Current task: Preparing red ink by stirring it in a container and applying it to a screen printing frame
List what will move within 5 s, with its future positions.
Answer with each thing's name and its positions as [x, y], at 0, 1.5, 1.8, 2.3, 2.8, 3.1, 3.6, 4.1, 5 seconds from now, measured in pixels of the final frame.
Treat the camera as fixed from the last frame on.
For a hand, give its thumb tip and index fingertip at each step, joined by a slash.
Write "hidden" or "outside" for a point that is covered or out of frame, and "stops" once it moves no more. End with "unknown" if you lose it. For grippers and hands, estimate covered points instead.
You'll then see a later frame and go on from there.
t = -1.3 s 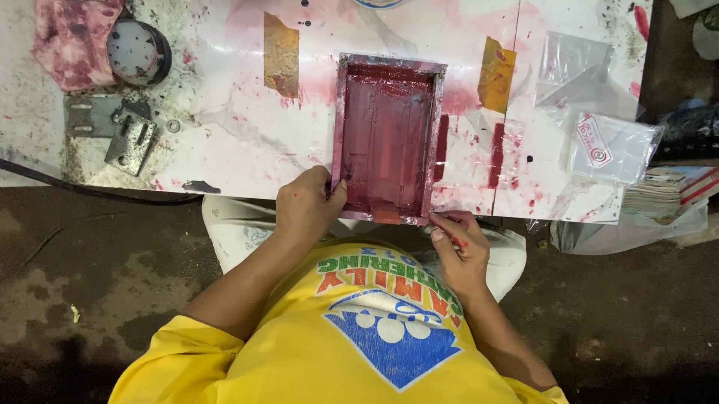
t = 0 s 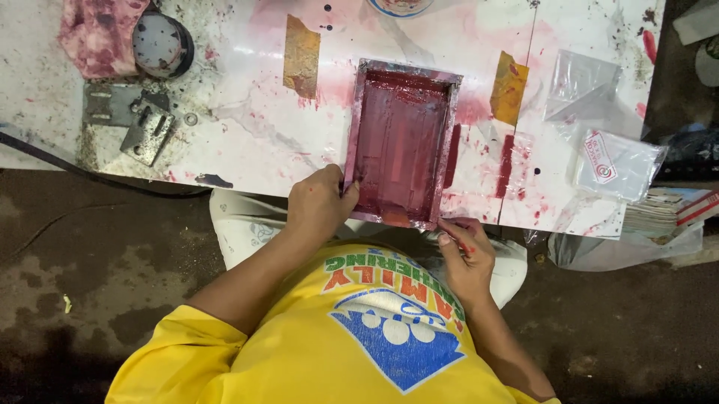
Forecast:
white tub of red ink: [401, 7] [401, 7] [401, 7] [401, 7] [401, 7] [401, 7] [401, 7] [401, 7] [443, 90]
left hand: [354, 188]/[339, 189] [352, 180]/[351, 146] [357, 173]/[357, 152] [355, 169]/[359, 153] [361, 174]/[361, 149] [322, 158]/[310, 123] [339, 80]/[325, 42] outside [353, 75]/[371, 55]
right hand: [441, 234]/[439, 222] [426, 211]/[434, 184] [422, 202]/[430, 178] [426, 195]/[431, 179] [439, 213]/[449, 190] [488, 226]/[504, 208] [488, 133]/[524, 83] outside [576, 158]/[534, 70]

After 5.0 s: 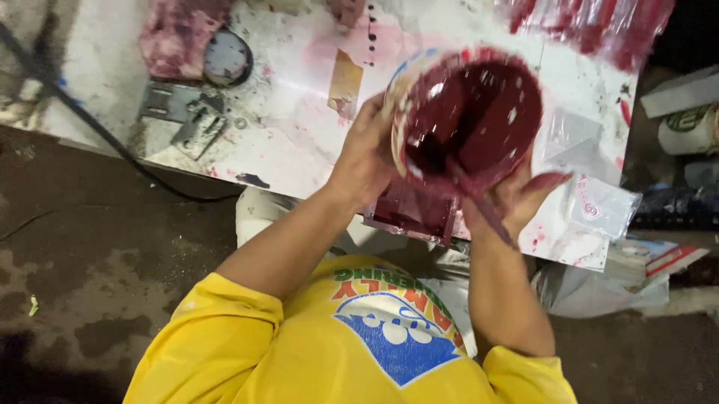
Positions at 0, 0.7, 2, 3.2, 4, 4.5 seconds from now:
white tub of red ink: [463, 119] [411, 218] [385, 206] [377, 196] stops
ink-coated stirring stick: [474, 195] [474, 195] [430, 260] [409, 238] [418, 231] [429, 231]
left hand: [393, 101]/[400, 91] [334, 189]/[388, 186] [317, 178]/[361, 177] [315, 172]/[346, 166] [322, 176]/[354, 171] [312, 173]/[345, 170]
right hand: [562, 179]/[528, 112] [506, 244]/[451, 200] [432, 299]/[442, 267] [431, 269]/[429, 260] [425, 262]/[422, 246] [442, 269]/[443, 253]

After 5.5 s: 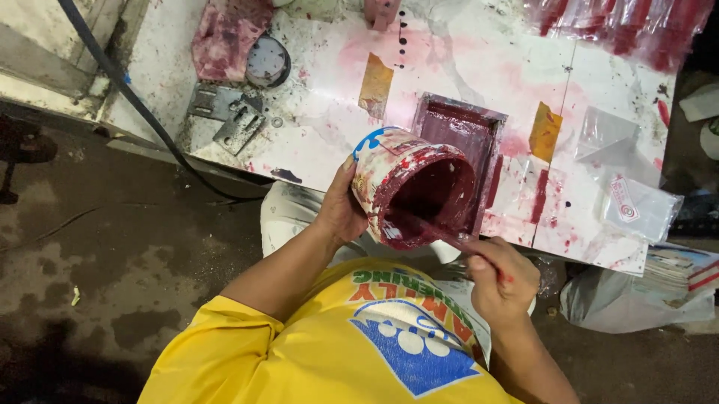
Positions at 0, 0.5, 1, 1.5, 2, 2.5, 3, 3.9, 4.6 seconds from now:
white tub of red ink: [413, 187] [416, 189] [415, 190] [407, 194] [413, 205] [410, 211] [403, 213] [407, 211] [413, 213]
ink-coated stirring stick: [447, 236] [453, 237] [464, 228] [464, 230] [439, 267] [425, 257] [429, 279] [456, 256] [447, 276]
left hand: [352, 162]/[381, 160] [356, 162]/[386, 161] [355, 161]/[385, 160] [343, 162]/[378, 162] [353, 175]/[386, 175] [353, 179]/[383, 179] [342, 182]/[374, 180] [348, 180]/[384, 181] [351, 180]/[387, 182]
right hand: [472, 253]/[462, 248] [469, 256]/[460, 251] [475, 253]/[474, 241] [476, 263]/[479, 245] [443, 283]/[441, 272] [440, 280]/[436, 261] [439, 297]/[434, 284] [466, 276]/[461, 266] [456, 285]/[451, 279]

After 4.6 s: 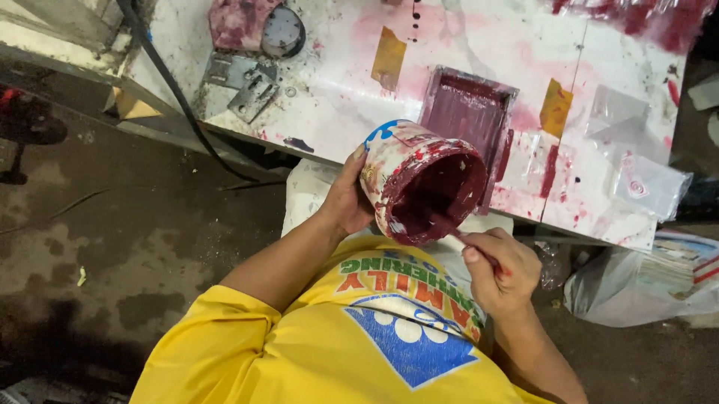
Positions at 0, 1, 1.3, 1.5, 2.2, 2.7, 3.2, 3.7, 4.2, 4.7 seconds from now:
white tub of red ink: [424, 182] [445, 186] [443, 181] [449, 171] [443, 130] [440, 132] [436, 142] [431, 133] stops
ink-coated stirring stick: [458, 236] [496, 220] [497, 215] [500, 216] [482, 165] [460, 179] [474, 189] [470, 176] [478, 171] [486, 162]
left hand: [363, 147]/[398, 153] [394, 144]/[416, 150] [391, 139]/[417, 147] [387, 128]/[417, 136] [379, 91]/[414, 104] [379, 95]/[410, 102] [377, 102]/[407, 109] [377, 95]/[405, 102] stops
right hand: [468, 244]/[462, 240] [506, 246]/[504, 235] [508, 242]/[505, 229] [532, 243]/[519, 227] [507, 188]/[496, 179] [482, 206]/[474, 197] [496, 211]/[487, 201] [492, 197]/[478, 189] [491, 191]/[482, 182] [498, 184]/[492, 175]

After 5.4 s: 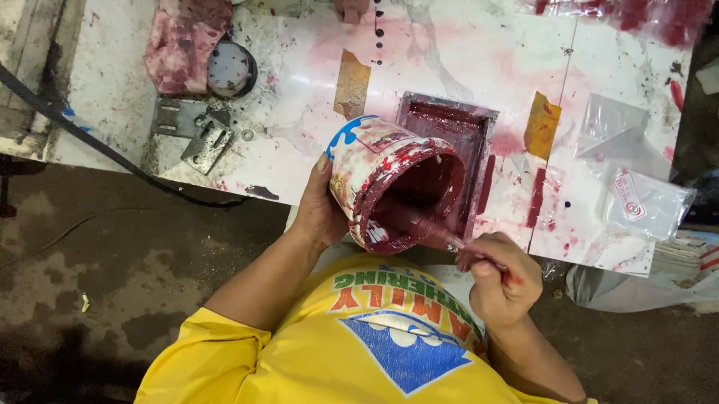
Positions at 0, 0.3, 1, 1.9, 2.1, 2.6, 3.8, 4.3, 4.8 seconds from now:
white tub of red ink: [395, 184] [397, 185] [402, 190] [405, 191] [412, 195] stops
ink-coated stirring stick: [445, 236] [452, 234] [461, 227] [459, 222] [428, 226] [463, 225] [439, 235] [429, 240] [422, 242]
left hand: [328, 153]/[365, 151] [330, 155]/[366, 151] [331, 163]/[371, 153] [336, 157]/[373, 158] [345, 162]/[378, 159] [336, 164]/[382, 157] [338, 162]/[376, 161] [339, 161]/[373, 161] [344, 165]/[381, 164]
right hand: [473, 260]/[461, 245] [477, 262]/[469, 244] [478, 270]/[479, 249] [471, 269]/[476, 246] [445, 268]/[441, 244] [485, 277]/[488, 254] [462, 270]/[459, 250] [458, 266]/[450, 251] [451, 264]/[444, 253]

